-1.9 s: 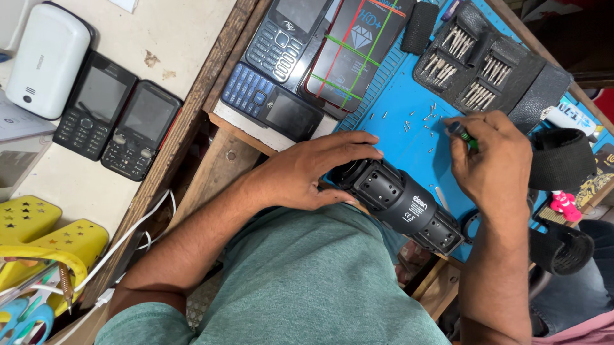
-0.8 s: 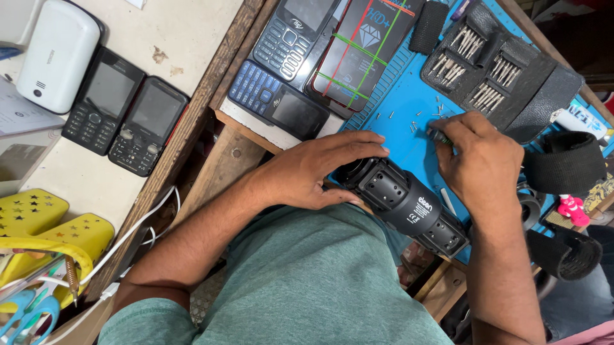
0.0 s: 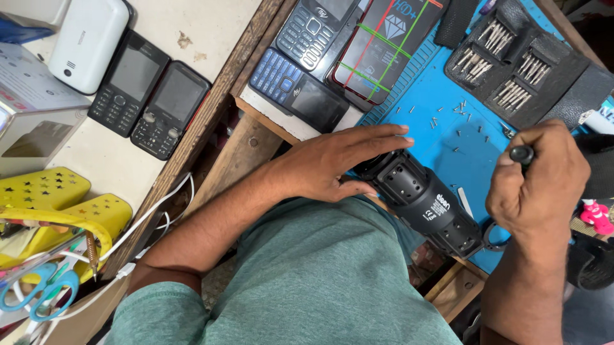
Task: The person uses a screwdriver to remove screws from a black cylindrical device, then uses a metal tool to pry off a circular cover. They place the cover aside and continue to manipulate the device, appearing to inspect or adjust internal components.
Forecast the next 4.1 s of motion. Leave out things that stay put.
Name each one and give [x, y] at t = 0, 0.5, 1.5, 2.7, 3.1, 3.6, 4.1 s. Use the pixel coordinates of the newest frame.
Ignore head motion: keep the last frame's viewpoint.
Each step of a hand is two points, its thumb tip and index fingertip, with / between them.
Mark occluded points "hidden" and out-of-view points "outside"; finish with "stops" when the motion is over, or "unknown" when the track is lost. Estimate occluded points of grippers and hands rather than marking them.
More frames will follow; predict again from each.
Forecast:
black cylindrical device: [420, 199] [426, 199] [431, 206] [419, 205] stops
green and black screwdriver: [522, 156] [522, 176] [482, 196] [444, 180] [462, 170] [492, 200] [463, 186]
right hand: [515, 151]/[520, 161] [502, 163]/[511, 174] [454, 181]/[459, 170] [421, 179]/[418, 161] [436, 171]/[436, 150] [468, 201]/[564, 201] [439, 189]/[513, 198]

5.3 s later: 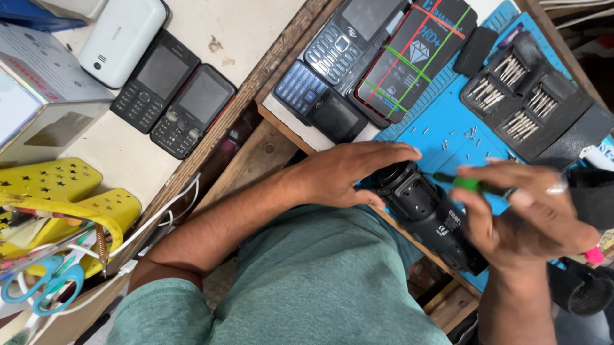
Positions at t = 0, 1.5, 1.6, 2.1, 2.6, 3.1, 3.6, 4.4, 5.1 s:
black cylindrical device: [428, 215] [435, 212] [435, 208] [435, 210] [435, 209] [429, 214] [429, 211] [445, 216] [442, 216]
green and black screwdriver: [470, 184] [481, 176] [477, 173] [475, 174] [469, 181] [471, 194] [467, 195] [494, 170] [502, 167]
right hand: [448, 197]/[525, 193] [442, 184]/[534, 172] [440, 190]/[537, 185] [436, 194]/[527, 181] [440, 196]/[515, 185] [443, 195]/[503, 197] [444, 208]/[514, 208] [480, 168]/[480, 159] [490, 168]/[496, 156]

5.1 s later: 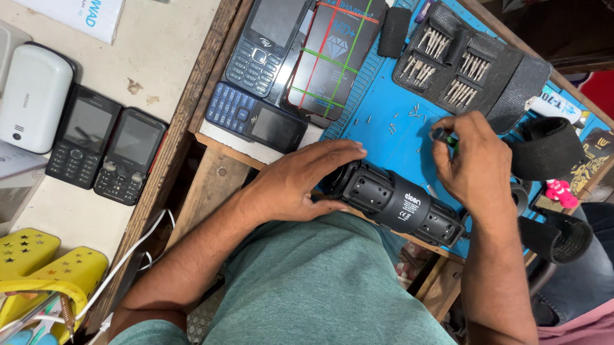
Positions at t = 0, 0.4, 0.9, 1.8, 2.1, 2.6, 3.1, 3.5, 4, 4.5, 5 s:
black cylindrical device: [393, 202] [396, 199] [400, 196] [401, 201] [399, 195] [386, 188] [386, 187] [398, 195] stops
green and black screwdriver: [447, 139] [439, 135] [427, 117] [471, 172] [449, 209] [413, 219] [415, 225] [518, 240] [454, 229] [426, 221] [413, 224]
left hand: [343, 213]/[362, 152] [346, 213]/[362, 151] [352, 211]/[365, 143] [351, 210]/[370, 150] [355, 212]/[368, 142] [360, 211]/[357, 137] [359, 212]/[357, 140] [354, 213]/[360, 144] stops
right hand: [437, 142]/[439, 129] [429, 130]/[423, 122] [424, 120]/[420, 112] [447, 168]/[462, 172] [430, 203]/[434, 196] [392, 206]/[396, 197] [388, 216]/[398, 200] [497, 227]/[519, 209] [438, 235]/[512, 238] [407, 231]/[472, 232] [402, 235]/[460, 235]

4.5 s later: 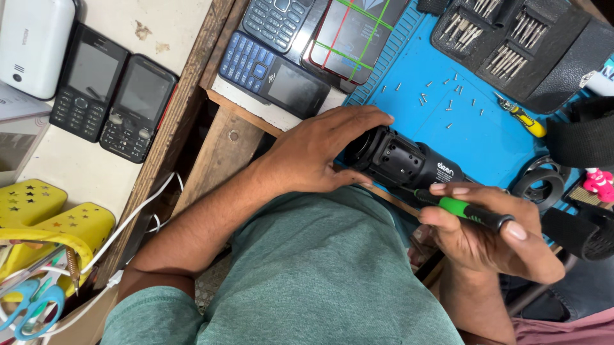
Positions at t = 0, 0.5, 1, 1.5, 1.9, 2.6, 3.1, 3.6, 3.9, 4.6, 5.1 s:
green and black screwdriver: [456, 207] [443, 208] [439, 208] [432, 216] [442, 212] [445, 203] [456, 200] [454, 199] [457, 205] [448, 217] [451, 215]
right hand: [432, 215]/[510, 223] [428, 219]/[498, 225] [414, 220]/[490, 219] [401, 231]/[479, 232] [424, 219]/[498, 236] [427, 217]/[501, 215] [423, 205]/[516, 211] [423, 201]/[518, 205] [425, 209]/[511, 213] [435, 206]/[507, 231] [420, 231]/[503, 231]

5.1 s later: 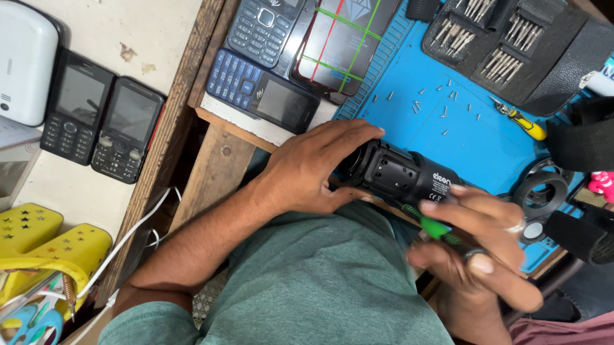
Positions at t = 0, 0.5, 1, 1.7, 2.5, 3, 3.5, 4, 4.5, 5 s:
black cylindrical device: [416, 180] [418, 180] [418, 182] [416, 181] [425, 188] [423, 187] [429, 187] [426, 188] [421, 157] [422, 160]
green and black screwdriver: [437, 229] [448, 223] [442, 227] [438, 223] [496, 131] [423, 128] [464, 129] [547, 231] [540, 227] [532, 214]
left hand: [367, 199]/[379, 131] [369, 203]/[382, 132] [367, 198]/[382, 132] [368, 202]/[378, 133] [375, 216]/[403, 144] [388, 209]/[408, 153] [400, 218]/[423, 171] [397, 222]/[444, 166] [387, 184]/[440, 136] [393, 194]/[442, 141]
right hand: [408, 244]/[488, 246] [415, 231]/[503, 244] [427, 233]/[498, 245] [409, 236]/[488, 243] [476, 128]/[487, 102] [435, 129]/[426, 121] [470, 136]/[468, 125] [526, 196]/[544, 206] [522, 201]/[530, 208] [519, 188]/[524, 196]

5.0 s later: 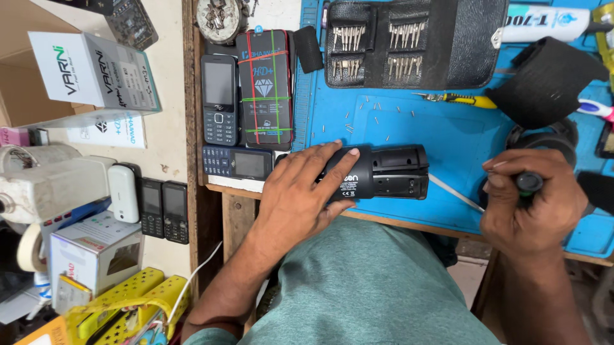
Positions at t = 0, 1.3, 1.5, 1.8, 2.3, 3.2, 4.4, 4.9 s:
green and black screwdriver: [528, 185] [478, 205] [471, 206] [470, 206] [457, 198] [445, 207] [506, 185] [462, 214]
left hand: [351, 209]/[354, 152] [342, 210]/[347, 140] [345, 209]/[347, 138] [343, 205]/[342, 138] [350, 206]/[350, 140] [352, 216]/[337, 138] [347, 217]/[339, 146] [346, 215]/[343, 147]
right hand: [497, 160]/[505, 167] [446, 173]/[455, 180] [437, 175]/[446, 178] [444, 178]/[453, 179] [444, 183]/[445, 178] [417, 177]/[433, 177] [499, 174]/[512, 172] [455, 224]/[516, 237]

